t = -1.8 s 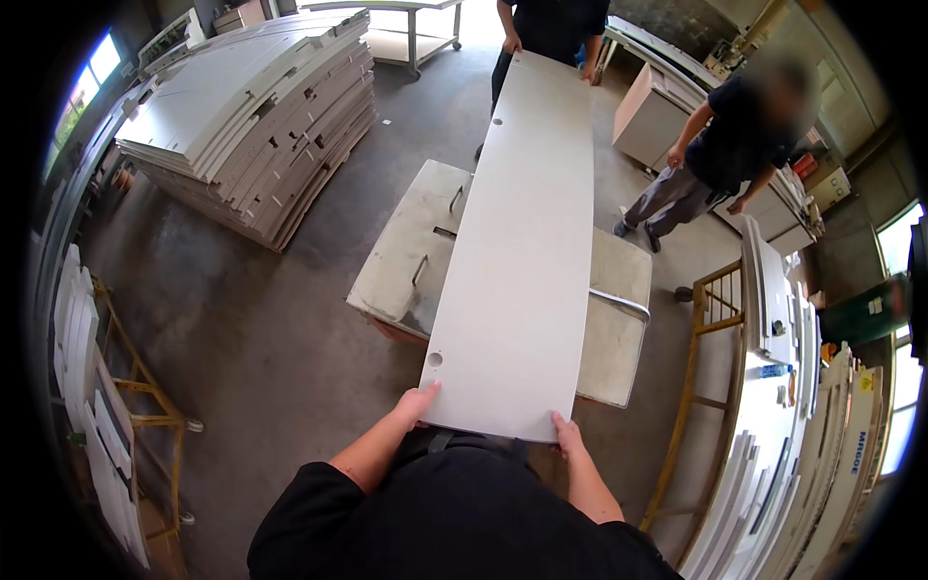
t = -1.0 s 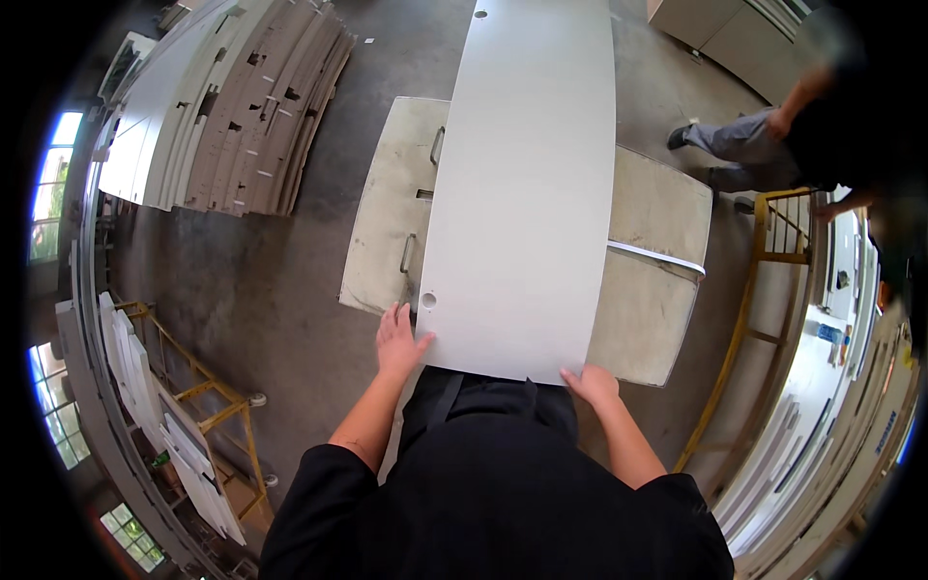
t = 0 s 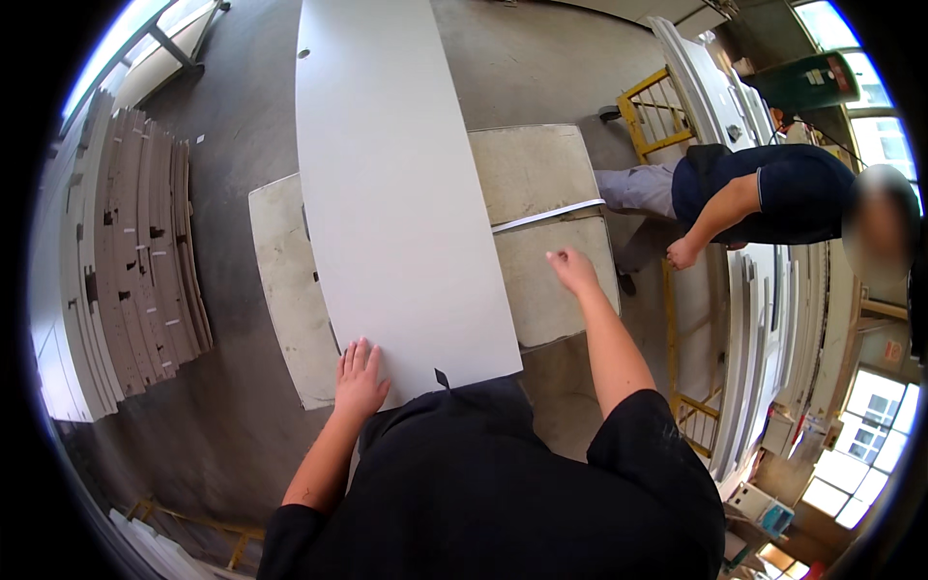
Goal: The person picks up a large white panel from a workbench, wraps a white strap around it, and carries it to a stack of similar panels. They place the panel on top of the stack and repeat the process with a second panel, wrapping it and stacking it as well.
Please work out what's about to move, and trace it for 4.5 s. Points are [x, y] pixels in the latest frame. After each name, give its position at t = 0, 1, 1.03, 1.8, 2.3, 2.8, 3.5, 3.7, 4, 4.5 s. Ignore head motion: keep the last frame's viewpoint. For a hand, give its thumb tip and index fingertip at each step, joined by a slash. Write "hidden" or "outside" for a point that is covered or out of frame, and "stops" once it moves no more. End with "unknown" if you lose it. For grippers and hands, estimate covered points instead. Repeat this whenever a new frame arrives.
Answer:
white plastic strap: [548, 215] [550, 229] [558, 228] [694, 249] [366, 256] [354, 311] [353, 289] [345, 239] [364, 280] [405, 297]
left hand: [383, 380]/[372, 345] [429, 390]/[415, 352] [428, 389]/[415, 351] [402, 338]/[403, 319] [244, 298]/[244, 278] [246, 298]/[241, 286] [302, 272]/[305, 265] [313, 269]/[317, 266] [310, 275]/[311, 270] [336, 269]/[338, 268]
right hand: [547, 255]/[558, 255] [618, 218]/[623, 212] [622, 219]/[630, 213] [811, 172]/[808, 149] [611, 215]/[600, 203] [769, 196]/[743, 177] [685, 245]/[663, 212] [675, 247]/[657, 210] [661, 229]/[647, 206] [671, 247]/[660, 232]

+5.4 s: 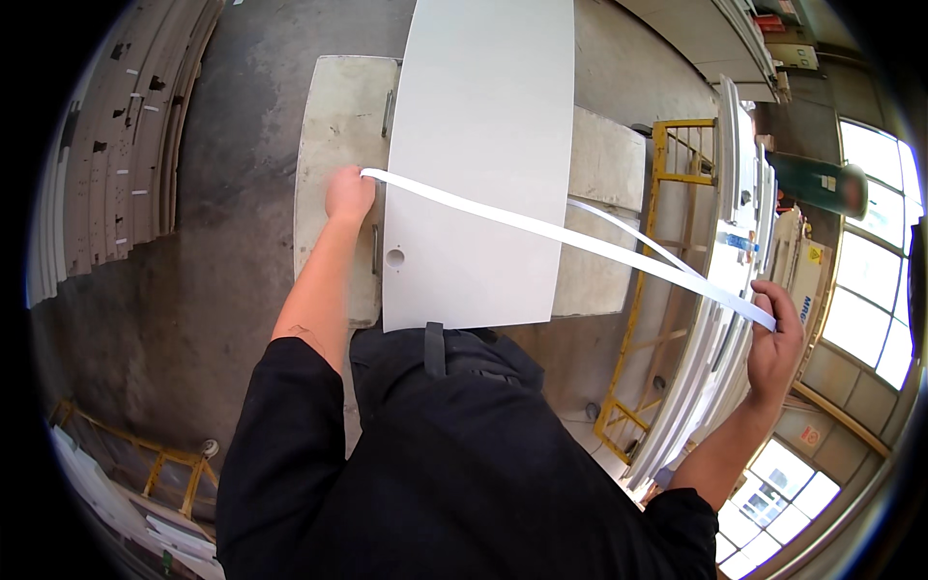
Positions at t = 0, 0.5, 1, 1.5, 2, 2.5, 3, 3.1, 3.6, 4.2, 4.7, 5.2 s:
large white panel with hinge holes: [484, 116] [484, 116] [484, 116] [494, 99] [490, 93] [491, 94] [485, 91] [484, 91] [486, 95] [489, 96] [496, 93] [497, 56]
white plastic strap: [568, 238] [551, 235] [536, 211] [489, 185] stops
left hand: [366, 175]/[363, 176] [375, 176]/[372, 177] [365, 247]/[356, 231] [384, 306]/[365, 299] [387, 302]/[369, 295] [389, 291]/[370, 290] [390, 290]/[372, 285] [390, 290]/[372, 286] [389, 290]/[372, 288] [390, 289]/[370, 288] [399, 294]/[379, 297] [415, 299]/[412, 302]
right hand: [763, 297]/[758, 288] [735, 291]/[733, 277] [651, 219]/[650, 212] [557, 217]/[561, 206] [523, 306]/[528, 303] [521, 291]/[528, 289] [522, 291]/[530, 288] [522, 292]/[530, 289] [522, 292]/[530, 288] [523, 291]/[529, 292] [526, 284]/[530, 287] [548, 287]/[532, 283]

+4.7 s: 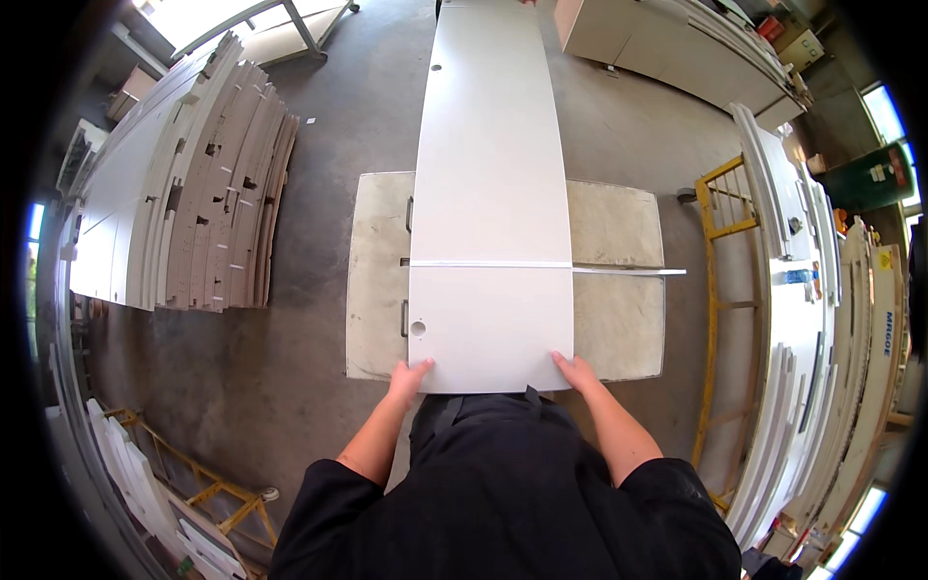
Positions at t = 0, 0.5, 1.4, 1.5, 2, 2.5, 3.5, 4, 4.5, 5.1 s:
large white panel with hinge holes: [493, 186] [478, 155] [424, 156] [381, 159] [254, 178] [180, 185] [132, 181] [141, 124] [158, 96] [166, 65]
left hand: [430, 360]/[419, 365] [434, 359]/[440, 367] [376, 376]/[383, 369] [345, 375]/[352, 370] [258, 389]/[267, 384] [197, 379]/[204, 373] [161, 339]/[169, 337] [161, 258]/[168, 259] [174, 173]/[178, 180] [201, 93]/[204, 103]
right hand: [553, 355]/[566, 362] [574, 356]/[564, 355] [560, 376]/[553, 370] [530, 377]/[527, 369] [406, 392]/[404, 378] [298, 374]/[307, 359] [218, 267]/[234, 255] [230, 144]/[242, 143] [247, 67]/[253, 72] [258, 19]/[259, 26]

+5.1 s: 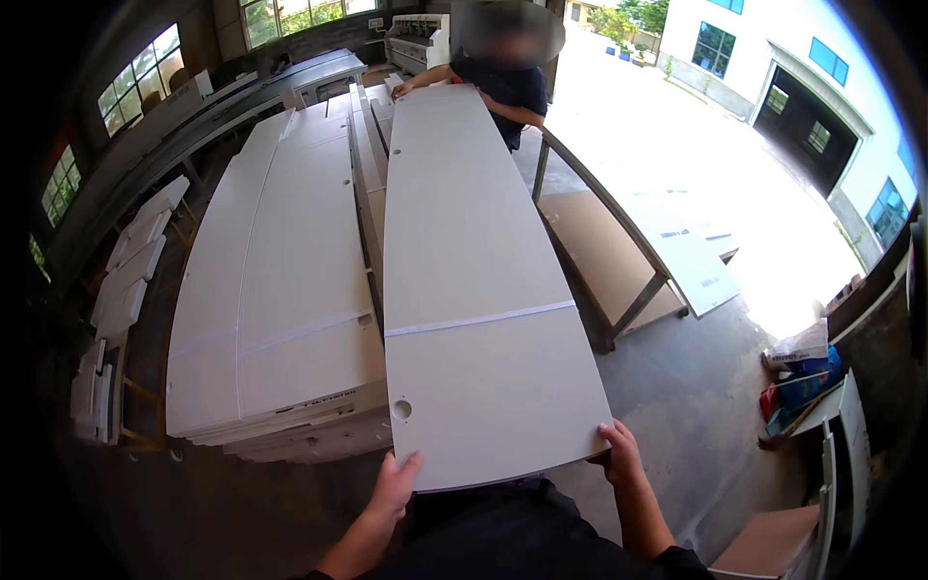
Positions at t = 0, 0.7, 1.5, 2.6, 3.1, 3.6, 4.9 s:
large white panel with hinge holes: [467, 239] [458, 217] [445, 199] [440, 239] [441, 241] [438, 219] [437, 212]
left hand: [419, 455]/[415, 448] [451, 404]/[454, 412] [423, 375]/[432, 359] [405, 380]/[412, 373] [402, 388]/[409, 376] [400, 385]/[409, 375] [430, 364]/[407, 361]
right hand: [603, 428]/[594, 424] [600, 353]/[593, 362] [582, 346]/[580, 291] [569, 297]/[559, 297] [564, 307]/[566, 296] [557, 300]/[552, 296] [561, 295]/[549, 299]

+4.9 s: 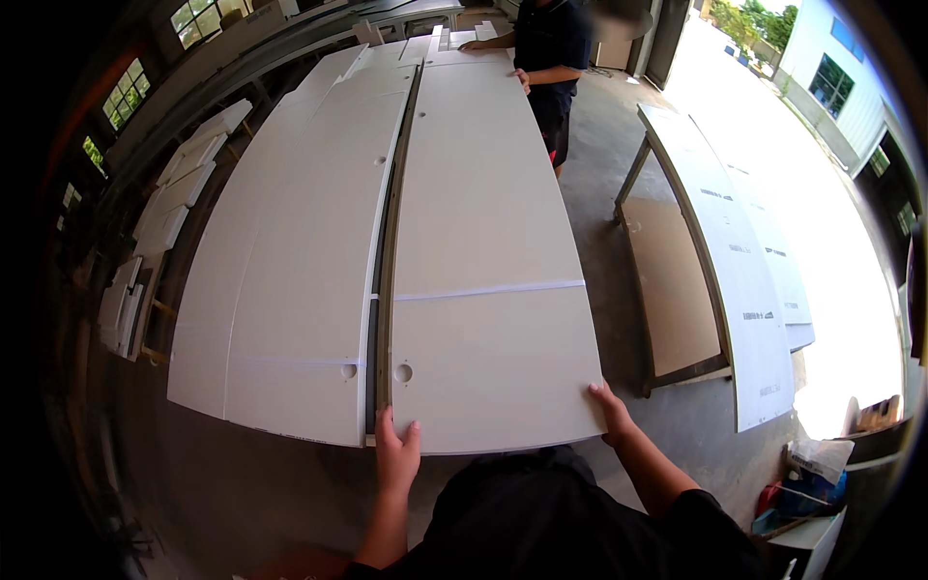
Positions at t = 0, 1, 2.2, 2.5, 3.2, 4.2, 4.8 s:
large white panel with hinge holes: [483, 217] [476, 230] [840, 276] stops
white panel with printed film: [732, 232] [732, 232] [732, 232] [732, 232] [718, 290] [749, 279] [781, 283]
left hand: [414, 424]/[393, 409] [381, 450]/[375, 440] [434, 459]/[449, 455] [582, 459]/[580, 463] [722, 400]/[717, 407] [814, 395]/[809, 390] [765, 393]/[759, 388]
right hand: [594, 386]/[583, 374] [606, 394]/[588, 385] [610, 435]/[601, 431] [646, 485]/[645, 482] [768, 445]/[764, 444] [775, 403]/[772, 389] [845, 370]/[839, 368]

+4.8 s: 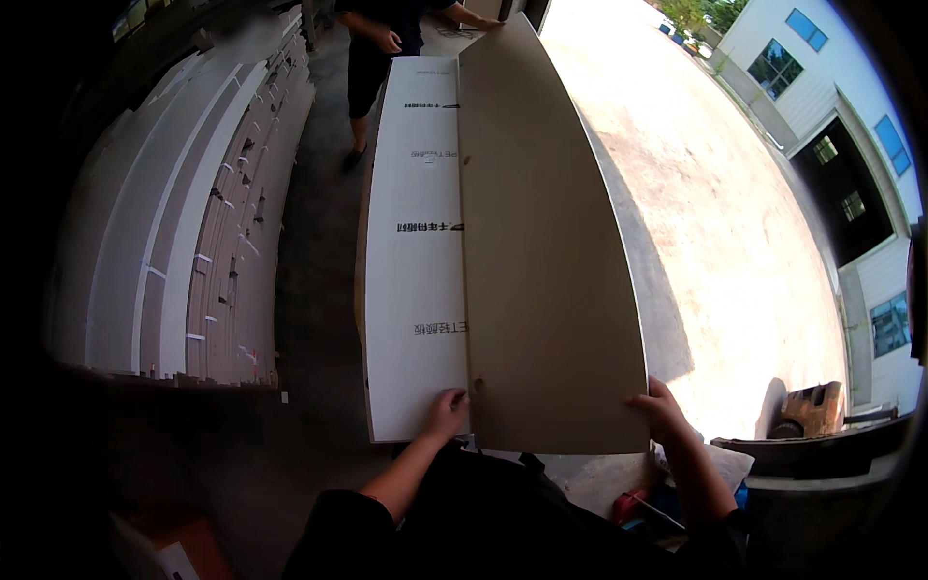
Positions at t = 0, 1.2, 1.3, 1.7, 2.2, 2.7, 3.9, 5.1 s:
white panel with printed film: [544, 232] [425, 240] [425, 242] [429, 242] [434, 274] [426, 282] [383, 247] [365, 241]
left hand: [466, 399]/[461, 389] [360, 419]/[365, 430] [355, 420]/[360, 431] [358, 420]/[345, 428] [356, 414]/[357, 415] [337, 392]/[348, 400] [307, 382]/[334, 392] [313, 398]/[330, 407]
right hand: [629, 393]/[622, 383] [510, 393]/[517, 404] [506, 393]/[514, 406] [512, 407]/[527, 409] [508, 419]/[518, 399] [494, 430]/[499, 411] [457, 418]/[471, 417] [458, 403]/[471, 398]

